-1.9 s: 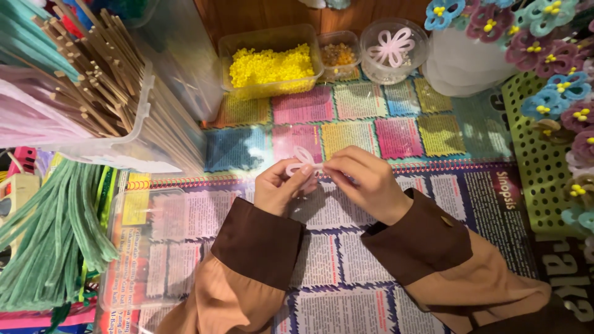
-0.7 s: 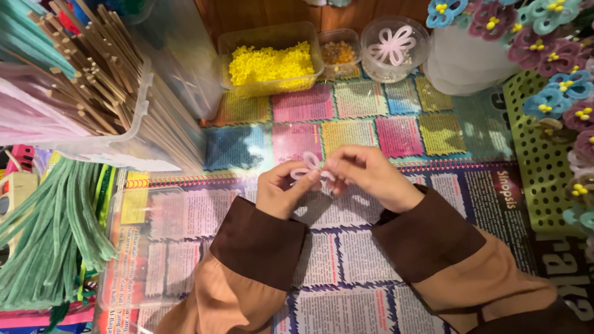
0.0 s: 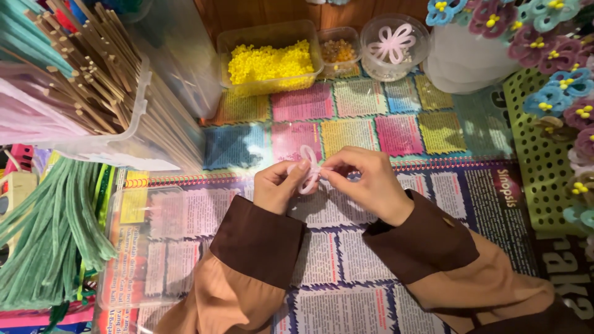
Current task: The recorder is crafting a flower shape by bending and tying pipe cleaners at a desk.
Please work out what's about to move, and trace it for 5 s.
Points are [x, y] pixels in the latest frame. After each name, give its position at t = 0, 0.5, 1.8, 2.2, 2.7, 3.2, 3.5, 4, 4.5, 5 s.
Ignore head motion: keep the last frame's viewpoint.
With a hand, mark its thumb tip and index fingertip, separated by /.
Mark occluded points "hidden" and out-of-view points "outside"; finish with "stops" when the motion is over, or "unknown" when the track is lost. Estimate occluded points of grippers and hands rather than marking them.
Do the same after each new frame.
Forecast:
left hand: [302, 165]/[311, 170] [306, 169]/[309, 162] [311, 174]/[312, 165] [315, 177]/[316, 166] [314, 174]/[315, 163] [305, 171]/[308, 159] [309, 174]/[313, 161] [313, 173]/[305, 142] [310, 172]/[292, 132] [318, 173]/[291, 123]

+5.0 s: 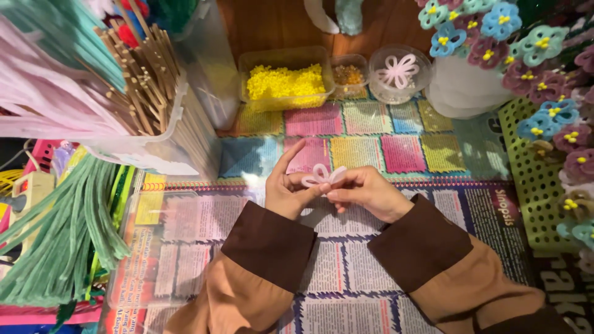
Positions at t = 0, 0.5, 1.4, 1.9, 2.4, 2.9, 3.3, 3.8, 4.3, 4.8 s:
long pink pipe cleaner: hidden hidden hidden hidden hidden hidden hidden hidden [44, 20] [314, 86]
left hand: [325, 188]/[302, 142] [326, 189]/[296, 141] [320, 183]/[292, 141] [326, 188]/[300, 138] [326, 187]/[300, 141] [324, 186]/[320, 168] [324, 184]/[317, 167] [317, 175]/[306, 163] [312, 169]/[304, 160] [311, 164]/[308, 158]
right hand: [334, 195]/[326, 191] [337, 181]/[334, 178] [337, 179]/[330, 169] [342, 178]/[334, 172] [336, 178]/[330, 164] [337, 173]/[330, 171] [323, 175]/[328, 168] [64, 121]/[49, 60] [58, 36]/[60, 38] [270, 100]/[268, 75]

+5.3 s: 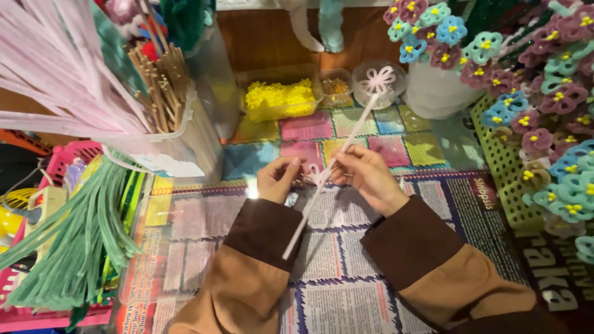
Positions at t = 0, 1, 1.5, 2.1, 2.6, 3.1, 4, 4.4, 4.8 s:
long pink pipe cleaner: [329, 172] [313, 191] [327, 179] [316, 183] [311, 186] [308, 185] [305, 215] [306, 223] [308, 225]
left hand: [295, 163]/[302, 163] [306, 199]/[311, 194] [305, 200]/[311, 192] [308, 187]/[308, 182] [309, 187]/[311, 179] [307, 190]/[310, 184] [287, 178]/[293, 177] [312, 204]/[319, 206] [314, 204]/[316, 203]
right hand: [343, 154]/[336, 156] [330, 186]/[325, 182] [336, 179]/[334, 174] [324, 186]/[318, 173] [323, 190]/[320, 180] [320, 196]/[324, 180] [332, 184]/[321, 182] [333, 191]/[319, 184] [337, 195]/[325, 187]

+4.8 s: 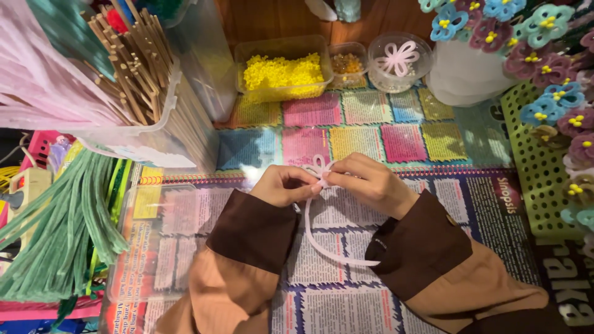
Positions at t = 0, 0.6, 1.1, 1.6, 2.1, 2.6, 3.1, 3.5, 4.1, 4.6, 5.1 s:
long pink pipe cleaner: [308, 213] [319, 213] [304, 205] [297, 201] [320, 214] [319, 215] [327, 215] [319, 218] [327, 215] [335, 199] [340, 202]
left hand: [315, 190]/[318, 189] [322, 181]/[322, 180] [295, 168]/[299, 168] [293, 163]/[299, 159] [327, 190]/[332, 190] [333, 190]/[336, 190] [330, 190]/[337, 189] [329, 196]/[335, 200] [330, 194]/[329, 188] [328, 182]/[331, 179] [329, 189]/[330, 182]
right hand: [342, 184]/[329, 175] [331, 176]/[329, 173] [340, 170]/[335, 155] [343, 173]/[332, 157] [347, 179]/[338, 170] [350, 183]/[341, 178] [353, 182]/[352, 171] [350, 190]/[343, 185] [335, 178]/[338, 182] [345, 161]/[336, 159] [339, 168]/[333, 169]

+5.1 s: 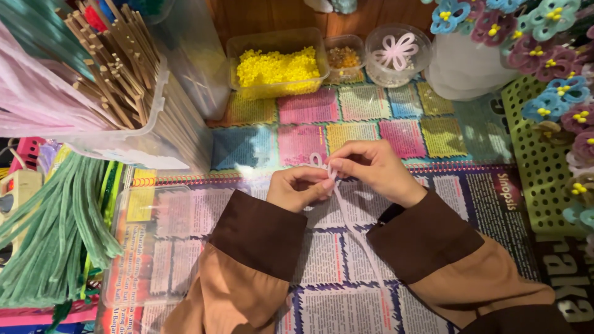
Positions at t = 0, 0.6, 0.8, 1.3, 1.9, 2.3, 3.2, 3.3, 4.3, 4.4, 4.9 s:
long pink pipe cleaner: [339, 197] [360, 199] [325, 172] [324, 171] [325, 184] [331, 170] [332, 187] [332, 185] [327, 198] [326, 198] [328, 180]
left hand: [327, 184]/[328, 177] [313, 171]/[309, 172] [317, 175]/[318, 169] [310, 167]/[311, 164] [324, 187]/[325, 189] [312, 169]/[314, 174] [326, 186]/[326, 188] [325, 183]/[326, 187] [326, 205]/[329, 205] [326, 205]/[328, 202] [327, 188]/[328, 190]
right hand: [337, 163]/[332, 163] [332, 180]/[329, 175] [334, 164]/[335, 159] [332, 164]/[333, 158] [331, 171]/[331, 164] [340, 169]/[337, 170] [329, 170]/[328, 166] [329, 170]/[330, 167] [332, 181]/[328, 183] [333, 181]/[328, 183] [344, 164]/[336, 164]

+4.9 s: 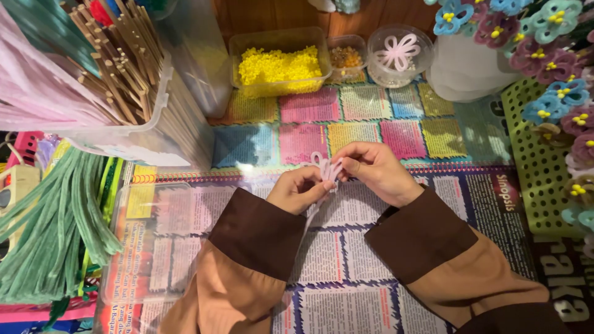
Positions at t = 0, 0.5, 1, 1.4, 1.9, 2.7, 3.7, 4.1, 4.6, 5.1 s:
left hand: [328, 186]/[328, 188] [331, 190]/[338, 191] [329, 189]/[335, 188] [323, 184]/[329, 188] [320, 184]/[322, 177] [322, 185]/[325, 184] [321, 187]/[326, 186] [319, 189]/[325, 188] [327, 185]/[327, 182] [327, 186]/[327, 182]
right hand: [345, 162]/[337, 162] [346, 163]/[340, 152] [344, 167]/[336, 163] [340, 176]/[332, 167] [342, 171]/[338, 161] [340, 177]/[334, 164] [346, 184]/[337, 168] [344, 187]/[338, 177] [344, 165]/[340, 170] [339, 169]/[336, 174]

